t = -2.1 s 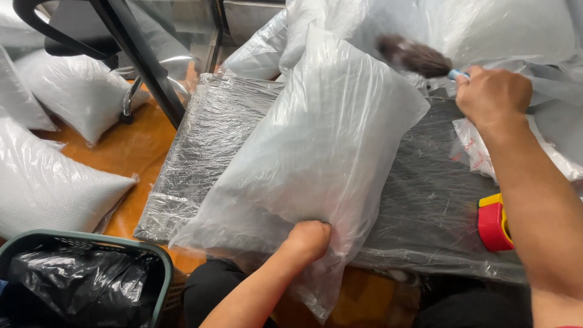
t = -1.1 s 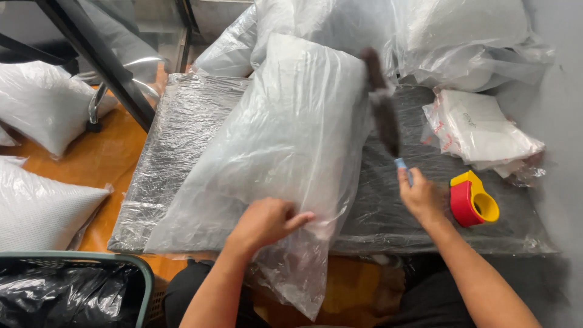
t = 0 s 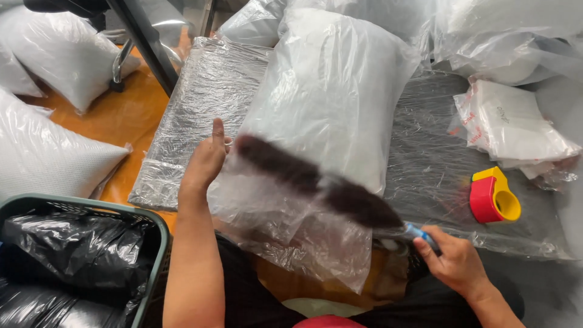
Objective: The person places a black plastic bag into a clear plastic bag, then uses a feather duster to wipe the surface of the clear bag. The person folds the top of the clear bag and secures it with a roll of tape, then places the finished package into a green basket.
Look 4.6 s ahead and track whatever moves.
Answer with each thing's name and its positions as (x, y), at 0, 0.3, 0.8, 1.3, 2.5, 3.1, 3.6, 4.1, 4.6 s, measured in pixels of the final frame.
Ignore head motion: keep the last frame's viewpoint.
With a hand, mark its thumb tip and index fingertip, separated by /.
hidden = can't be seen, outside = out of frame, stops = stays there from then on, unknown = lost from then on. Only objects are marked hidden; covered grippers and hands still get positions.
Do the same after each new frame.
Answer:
white pillow in clear plastic bag: (323, 123) (316, 125) (322, 129) (316, 132) (319, 136) (320, 127) (329, 123) (328, 128) (340, 105)
feather duster with blue handle: (337, 191) (321, 238) (345, 141) (382, 85) (340, 82) (388, 95) (517, 102) (534, 161) (528, 161)
left hand: (216, 121)/(230, 146) (214, 121)/(220, 153) (260, 143)/(242, 147) (272, 151)/(253, 156) (237, 123)/(232, 142) (282, 144)/(254, 141) (279, 147)/(260, 140) (277, 153)/(249, 147) (311, 121)/(285, 130)
right hand: (419, 243)/(420, 233) (402, 262)/(407, 254) (407, 205)/(405, 200) (422, 153)/(422, 139) (418, 111)/(426, 116) (406, 160)/(404, 165) (537, 172)/(547, 168) (520, 193)/(542, 186) (388, 146)/(394, 144)

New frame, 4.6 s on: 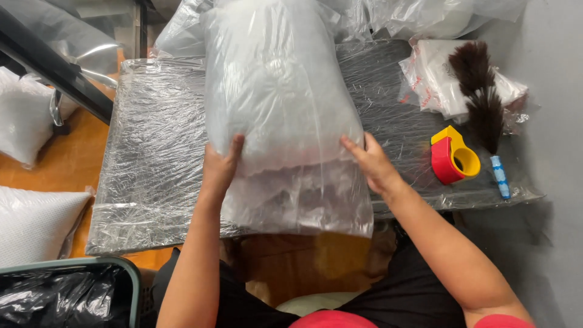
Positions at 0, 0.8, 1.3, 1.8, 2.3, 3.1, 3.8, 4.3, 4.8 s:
white pillow in clear plastic bag: (281, 105) (281, 100) (281, 100) (278, 86) (276, 94) (288, 116) (297, 131) stops
left hand: (250, 131)/(232, 143) (210, 165)/(200, 170) (200, 128)/(197, 148) (249, 129)/(239, 139) (344, 146)/(339, 106) (400, 318)/(409, 295) (340, 271)/(337, 267) (294, 229)/(297, 218) (302, 224)/(307, 216)
right hand: (339, 136)/(348, 130) (383, 160)/(378, 146) (368, 149)/(383, 125) (316, 155)/(349, 119) (342, 160)/(359, 136) (370, 215)/(360, 212) (389, 241)/(383, 235) (392, 262)/(383, 262) (505, 172)/(517, 165)

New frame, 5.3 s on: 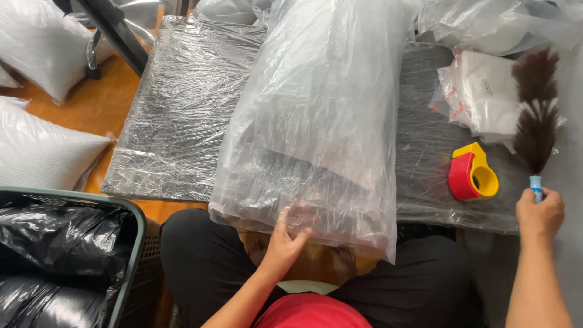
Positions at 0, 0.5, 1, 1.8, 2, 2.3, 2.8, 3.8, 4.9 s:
white pillow in clear plastic bag: (319, 114) (311, 118) (312, 114) (316, 113) (318, 109) (316, 113) (318, 106) (320, 102) (327, 111)
feather duster with blue handle: (536, 126) (374, 97) (324, 161) (404, 54) (263, 148) (424, 49) (432, 71) (554, 122) (556, 153)
left hand: (308, 233)/(295, 205) (210, 209)/(222, 204) (204, 216)/(220, 214) (224, 226)/(235, 222) (209, 221)/(204, 217) (192, 194)/(181, 185) (250, 169)/(237, 159) (236, 170)/(237, 161) (346, 254)/(348, 236)
right hand: (533, 192)/(541, 192) (421, 181)/(424, 157) (390, 216)/(383, 193) (426, 135)/(435, 122) (358, 173)/(351, 151) (436, 104)/(447, 92) (450, 142)/(458, 134) (545, 204)/(559, 194) (411, 205)/(411, 200)

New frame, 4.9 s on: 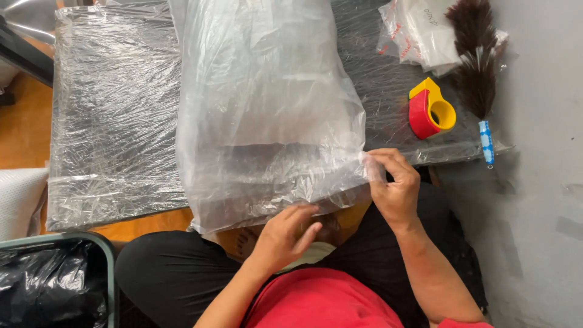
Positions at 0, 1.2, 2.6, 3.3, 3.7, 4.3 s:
feather duster with blue handle: (476, 77) (476, 77) (476, 77) (476, 77) (491, 83) (482, 81)
left hand: (317, 227)/(316, 209) (330, 190)/(338, 169) (291, 187)/(289, 187) (329, 233)/(327, 215) (275, 202)/(298, 202) (281, 213)/(294, 218)
right hand: (368, 163)/(367, 158) (345, 169)/(355, 156) (366, 187)/(376, 165) (349, 199)/(356, 189) (467, 161)/(491, 149) (492, 134)/(504, 138)

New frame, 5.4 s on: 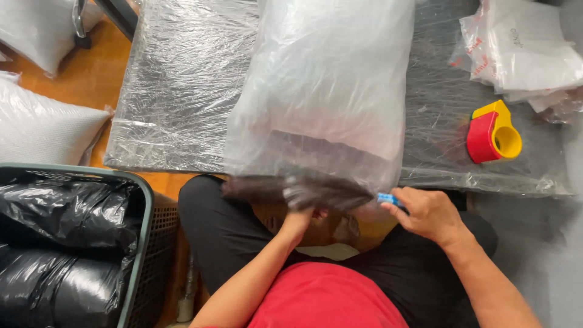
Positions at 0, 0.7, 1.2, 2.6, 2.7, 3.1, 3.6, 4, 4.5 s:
feather duster with blue handle: (319, 191) (335, 193) (557, 106) stops
gray plastic tube: hidden hidden hidden hidden hidden hidden (365, 217) (399, 192) (412, 173)
left hand: (317, 198)/(324, 209) (318, 205)/(320, 203) (324, 206)/(327, 195) (333, 182)/(337, 189) (339, 185)/(344, 192) (370, 169)/(376, 170) (402, 164)/(379, 164) (384, 168)/(386, 160) (385, 177)/(381, 182)
right hand: (385, 202)/(394, 195) (413, 209)/(418, 203) (524, 188)/(514, 190) (378, 197)/(384, 186) (377, 199)/(383, 188) (373, 207)/(381, 195) (360, 239)/(364, 216) (395, 206)/(410, 177) (408, 188)/(418, 164)

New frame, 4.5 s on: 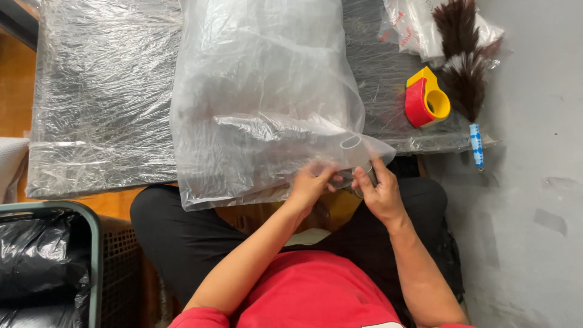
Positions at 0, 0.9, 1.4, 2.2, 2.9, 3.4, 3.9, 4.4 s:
gray plastic tube: (358, 157) (360, 148) (362, 147) (352, 179) (354, 162) (358, 166) (358, 165) (354, 162)
left hand: (335, 164)/(333, 169) (327, 163)/(326, 166) (340, 155)/(329, 156) (334, 139)/(339, 152) (334, 146)/(331, 149) (344, 176)/(329, 178) (336, 154)/(320, 137) (335, 157)/(321, 148)
right hand: (356, 171)/(362, 147) (352, 155)/(368, 147) (353, 154)/(370, 148) (343, 187)/(356, 166) (349, 171)/(358, 145) stops

